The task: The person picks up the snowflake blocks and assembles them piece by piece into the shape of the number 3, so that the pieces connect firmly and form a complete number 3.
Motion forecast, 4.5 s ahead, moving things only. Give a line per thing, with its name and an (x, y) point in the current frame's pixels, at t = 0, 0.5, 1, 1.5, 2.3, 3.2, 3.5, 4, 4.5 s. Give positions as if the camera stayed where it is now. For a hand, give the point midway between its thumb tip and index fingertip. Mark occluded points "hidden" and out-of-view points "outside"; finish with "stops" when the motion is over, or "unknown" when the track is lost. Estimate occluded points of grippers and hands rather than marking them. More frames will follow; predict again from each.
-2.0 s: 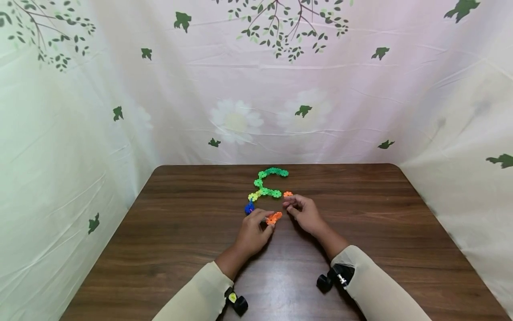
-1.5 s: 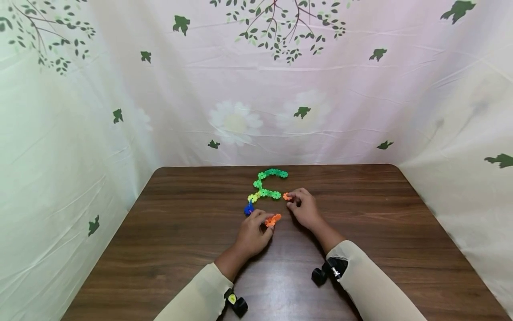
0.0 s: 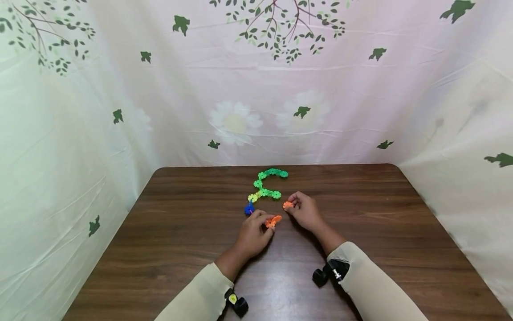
orange snowflake block: (288, 206) (283, 210) (284, 211) (283, 215) stops
left hand: (279, 224) (278, 224) (278, 224) (277, 224) (278, 226) (274, 218) (254, 204) (246, 195) (250, 192)
right hand: (291, 207) (285, 209) (287, 212) (286, 216) (286, 218) (287, 210) (289, 205) (288, 198) (282, 198)

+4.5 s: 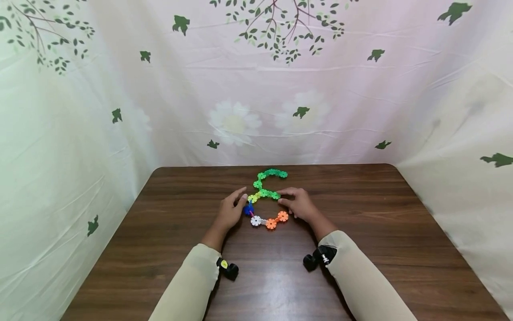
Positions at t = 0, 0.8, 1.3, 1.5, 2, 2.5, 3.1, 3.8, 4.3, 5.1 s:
orange snowflake block: (283, 216) (282, 220) (282, 213) (280, 213) (288, 196) (285, 177) (284, 171) (279, 171) (275, 169) (265, 168)
left hand: (249, 192) (248, 192) (246, 188) (247, 188) (247, 186) (250, 185) (254, 188) (259, 191) (259, 187) (266, 190)
right hand: (281, 198) (282, 198) (282, 194) (282, 194) (286, 194) (288, 191) (291, 189) (289, 189) (287, 188) (278, 196)

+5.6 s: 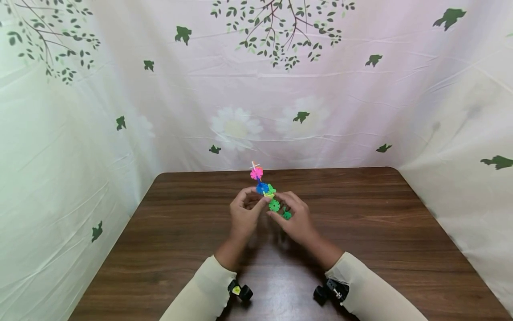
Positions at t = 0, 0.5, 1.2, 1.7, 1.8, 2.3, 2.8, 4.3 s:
orange snowflake block: (259, 177) (252, 181) (254, 175) (253, 177) (254, 178) (254, 181) (257, 184) (265, 187)
multicolored snowflake block number 3: (270, 194) (275, 196) (277, 192) (277, 191) (278, 191) (278, 193) (279, 194) (285, 200)
right hand: (274, 205) (282, 198) (286, 192) (287, 194) (287, 194) (286, 196) (287, 199) (294, 201)

